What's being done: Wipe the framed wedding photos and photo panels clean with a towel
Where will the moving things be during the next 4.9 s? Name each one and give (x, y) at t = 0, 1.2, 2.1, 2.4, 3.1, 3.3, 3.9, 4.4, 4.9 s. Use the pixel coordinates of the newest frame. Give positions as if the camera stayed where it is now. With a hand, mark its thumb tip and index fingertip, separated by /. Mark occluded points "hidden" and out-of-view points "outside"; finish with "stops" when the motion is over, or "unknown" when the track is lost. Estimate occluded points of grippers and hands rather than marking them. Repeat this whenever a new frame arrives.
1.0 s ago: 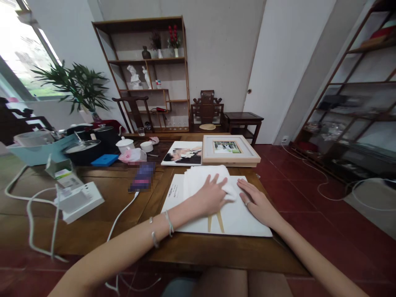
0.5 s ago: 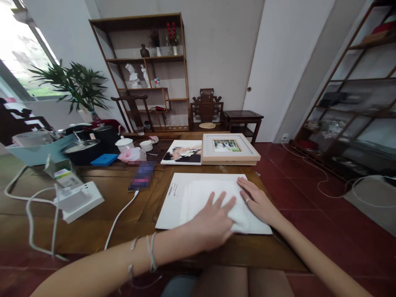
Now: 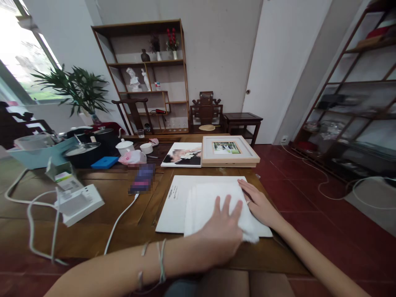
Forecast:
white towel: (219, 211) (224, 221) (217, 204) (213, 190) (204, 181) (207, 194) (198, 183) (179, 217) (184, 181)
left hand: (240, 239)/(236, 230) (247, 252)/(241, 242) (238, 228)/(234, 220) (235, 211)/(231, 205) (221, 196)/(223, 193) (221, 216)/(221, 213) (219, 194)/(218, 194) (189, 245)/(201, 240) (199, 196)/(199, 193)

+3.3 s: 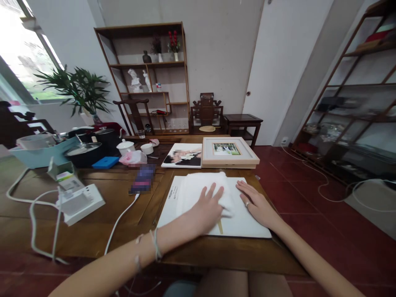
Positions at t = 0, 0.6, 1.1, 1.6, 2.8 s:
white towel: (207, 195) (198, 184) (179, 218) (184, 181) (176, 194)
left hand: (220, 217)/(221, 214) (219, 195)/(217, 195) (189, 245)/(201, 240) (199, 196)/(199, 194) (187, 215)/(189, 218)

